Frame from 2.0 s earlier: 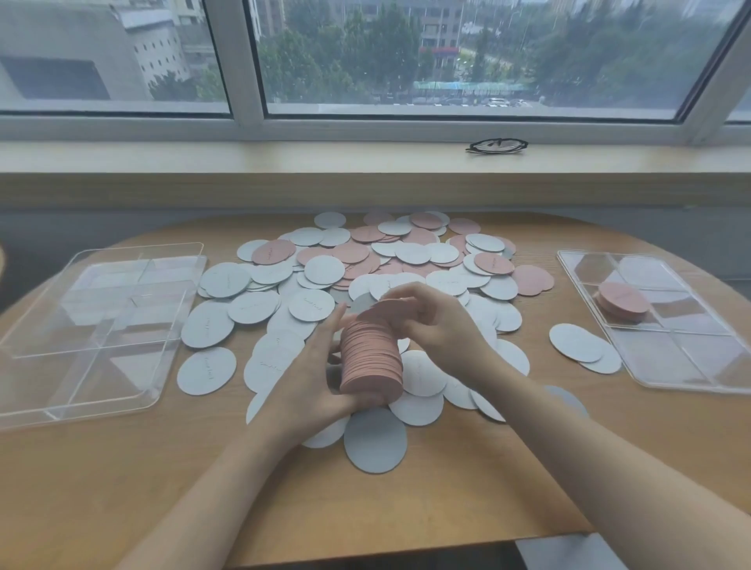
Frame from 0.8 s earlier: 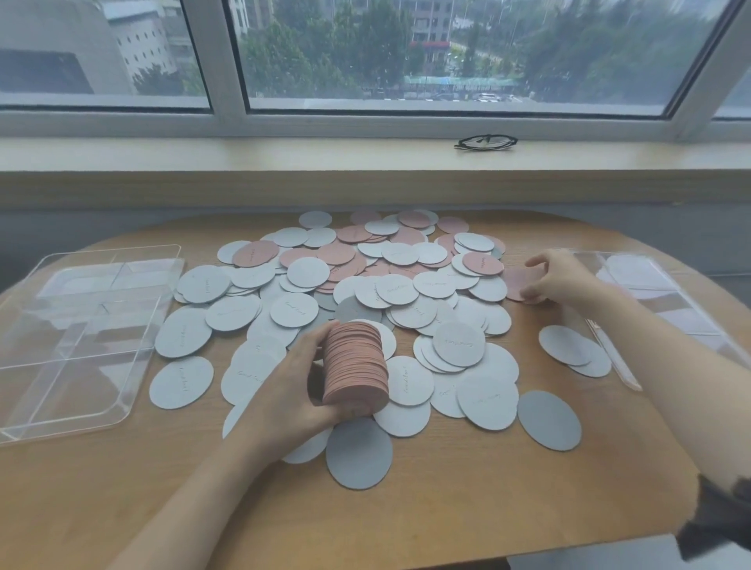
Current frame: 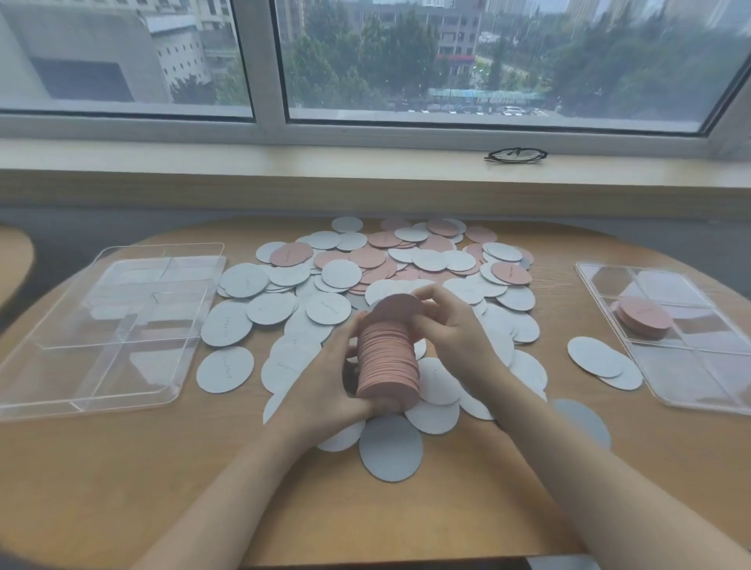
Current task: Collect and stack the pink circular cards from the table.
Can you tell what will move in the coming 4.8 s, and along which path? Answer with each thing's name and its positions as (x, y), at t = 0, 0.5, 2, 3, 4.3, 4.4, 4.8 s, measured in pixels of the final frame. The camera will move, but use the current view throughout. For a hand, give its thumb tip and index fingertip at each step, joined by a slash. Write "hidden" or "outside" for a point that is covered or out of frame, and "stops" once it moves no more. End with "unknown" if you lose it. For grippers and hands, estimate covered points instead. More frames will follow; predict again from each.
small bunch of pink circular cards: hidden hidden (357, 277) (367, 267) (379, 286) (387, 287) (405, 301)
left hand: (400, 403)/(374, 311) (400, 405)/(379, 319) (400, 404)/(375, 326) (401, 406)/(377, 326) (398, 405)/(379, 322) (398, 407)/(380, 325) (399, 407)/(365, 308)
right hand: (414, 318)/(409, 309) (416, 310)/(399, 302) (383, 288)/(383, 292) (383, 258)/(373, 251) (398, 282)/(395, 278) (406, 282)/(402, 278) (422, 301)/(419, 279)

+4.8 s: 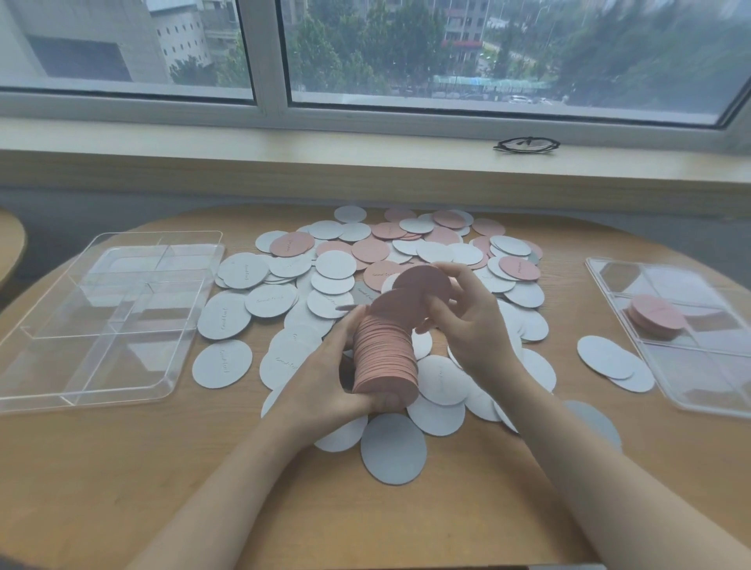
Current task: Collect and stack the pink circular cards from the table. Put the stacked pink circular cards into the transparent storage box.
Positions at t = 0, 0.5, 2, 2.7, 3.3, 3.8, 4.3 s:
stack of pink circular cards: (384, 361) (384, 357) (386, 355) (390, 359) (391, 364) (394, 370) (263, 280)
left hand: (401, 406)/(368, 303) (405, 405)/(379, 312) (410, 398)/(360, 297) (404, 416)/(373, 303) (391, 406)/(366, 310) (401, 418)/(370, 314) (275, 316)/(234, 237)
right hand: (428, 296)/(425, 274) (410, 302)/(384, 307) (385, 379)/(388, 298) (372, 405)/(387, 306) (371, 419)/(394, 305) (404, 426)/(419, 317) (275, 300)/(277, 247)

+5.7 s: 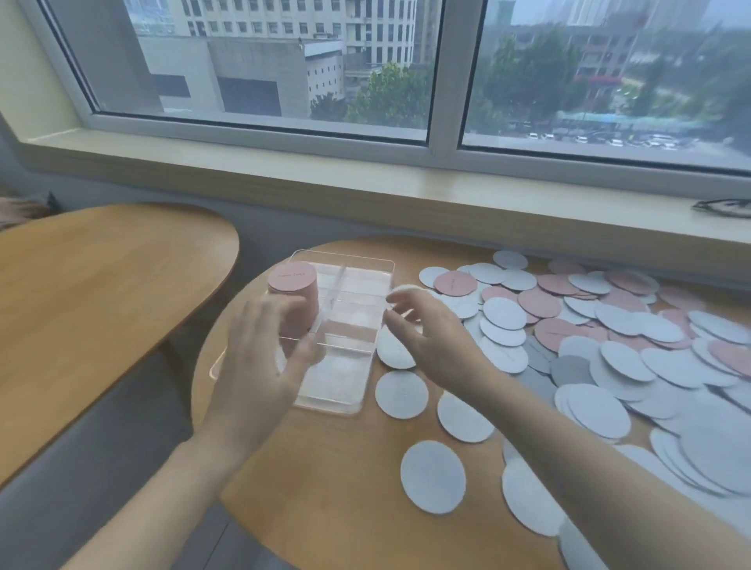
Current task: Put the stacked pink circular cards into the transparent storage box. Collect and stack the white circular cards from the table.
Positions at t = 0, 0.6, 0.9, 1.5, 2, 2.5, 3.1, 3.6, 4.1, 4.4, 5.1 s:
white circular card: (534, 495) (534, 495) (537, 491) (553, 432) (566, 422) hidden hidden hidden hidden hidden hidden
white circular card: (433, 476) (435, 475) (471, 493) (496, 413) (475, 404) hidden hidden hidden hidden hidden hidden
stack of white circular cards: hidden hidden hidden hidden hidden (570, 436) (555, 431) (558, 430) (565, 430) (556, 437) (545, 436)
white circular card: (446, 341) (446, 341) (446, 341) (446, 341) (446, 341) (446, 341) (447, 336) (451, 327) (538, 412) hidden hidden
left hand: (312, 335)/(310, 306) (447, 502)/(454, 441) (478, 491)/(478, 465) (540, 418)/(510, 397) (481, 399)/(483, 385) (603, 449)/(569, 431) (453, 351)/(451, 322) (431, 327)/(442, 315) (541, 404)/(558, 407) (580, 449)/(557, 402) (409, 361)/(413, 329)
right hand: (387, 312)/(385, 302) (555, 556)/(536, 463) (530, 520)/(540, 456) (562, 438)/(564, 413) (578, 430)/(579, 407) (564, 444)/(558, 411) (564, 439)/(557, 415) (568, 438)/(563, 417) (572, 436)/(582, 401) (557, 445)/(546, 411) (556, 444)/(549, 423)

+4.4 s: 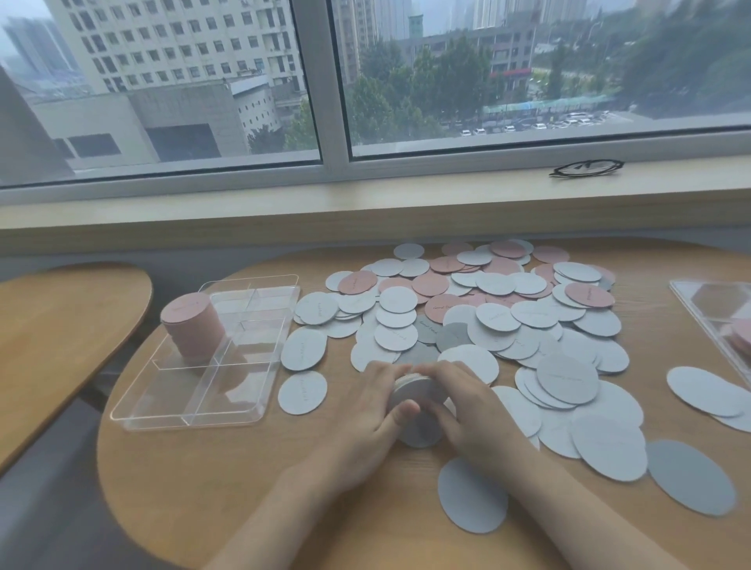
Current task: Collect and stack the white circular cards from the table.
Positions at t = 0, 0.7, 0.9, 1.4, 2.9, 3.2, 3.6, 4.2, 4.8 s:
white circular card: (303, 350) (311, 353) (323, 347) (406, 396) hidden hidden hidden hidden hidden
white circular card: (373, 356) (373, 356) (373, 356) (373, 356) (373, 356) (379, 351) (388, 345) hidden hidden
left hand: (417, 396)/(420, 364) (309, 361)/(311, 331) (316, 344)/(322, 337) (403, 378)/(420, 356) (381, 352)/(386, 326) (394, 356)/(393, 336) (364, 339)/(374, 337) (375, 341)/(374, 338) (386, 348)/(363, 325)
right hand: (424, 401)/(410, 374) (424, 400)/(416, 383) (424, 397)/(417, 382) (423, 403)/(411, 361) (420, 394)/(415, 369) (420, 393)/(415, 370) (421, 391)/(418, 369) (420, 396)/(415, 359) (418, 396)/(414, 359)

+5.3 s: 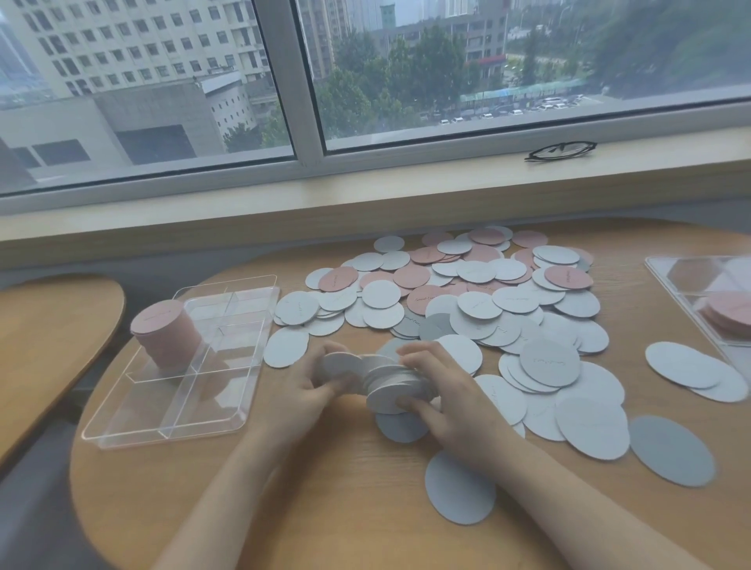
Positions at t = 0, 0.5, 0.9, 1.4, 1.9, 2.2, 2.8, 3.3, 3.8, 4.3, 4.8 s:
small bunch of white circular cards: (454, 354) (454, 354) (454, 354) (451, 358) (447, 359) (438, 358) (440, 354) (411, 364) hidden hidden hidden
left hand: (350, 379)/(352, 367) (406, 391)/(397, 347) (401, 403)/(394, 354) (392, 405)/(392, 379) (397, 404)/(393, 382) (395, 408)/(395, 364) (402, 406)/(400, 371) (398, 403)/(391, 357) (392, 412)/(393, 349) (394, 415)/(393, 361) (396, 415)/(393, 363)
right hand: (401, 397)/(398, 367) (405, 397)/(386, 352) (404, 417)/(393, 339) (451, 352)/(479, 346) (444, 366)/(457, 327) (440, 366)/(435, 347) (439, 354)/(433, 347) (425, 366)/(405, 351) (438, 366)/(431, 336) (459, 414)/(439, 364) (459, 416)/(441, 372)

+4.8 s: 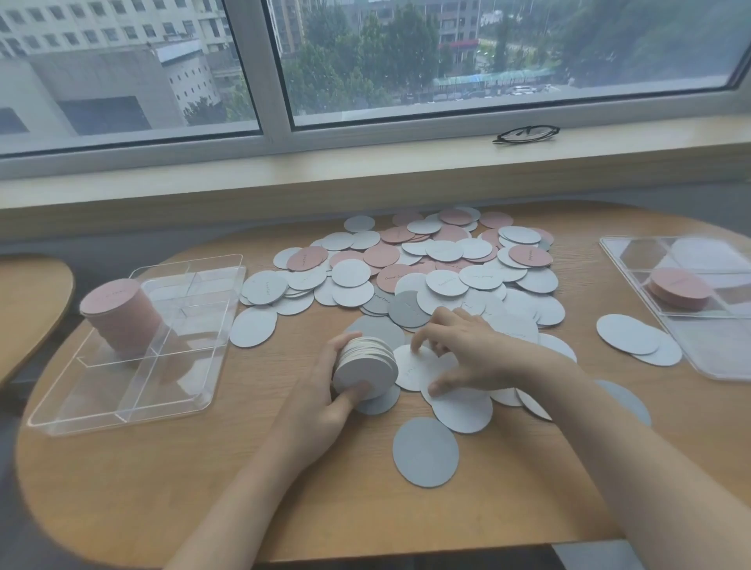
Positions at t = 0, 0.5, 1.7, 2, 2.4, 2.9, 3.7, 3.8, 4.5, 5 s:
stack of white circular cards: (365, 368) (365, 369) (374, 374) (375, 375) (367, 366) (371, 369) (369, 371) (369, 372) (377, 379) (375, 379)
small bunch of white circular cards: (452, 395) (439, 382) (416, 331) (424, 312) hidden hidden hidden hidden hidden hidden
small bunch of white circular cards: (510, 330) (510, 330) (510, 330) (510, 330) (510, 330) (510, 330) (481, 296) (475, 303) (403, 341) (412, 336)
left hand: (363, 388)/(360, 337) (364, 388)/(361, 336) (375, 395)/(372, 354) (380, 394)/(370, 363) (376, 385)/(347, 314) (362, 391)/(366, 338) (369, 391)/(366, 345) (370, 392)/(367, 344) (378, 400)/(372, 343) (377, 399)/(373, 335)
right hand: (425, 388)/(408, 346) (421, 377)/(425, 340) (418, 301)/(415, 311) (442, 293)/(437, 302) (361, 360)/(352, 331) (390, 343)/(394, 311) (517, 319)/(522, 326) (515, 316)/(519, 321) (402, 344)/(397, 338) (398, 347)/(410, 333)

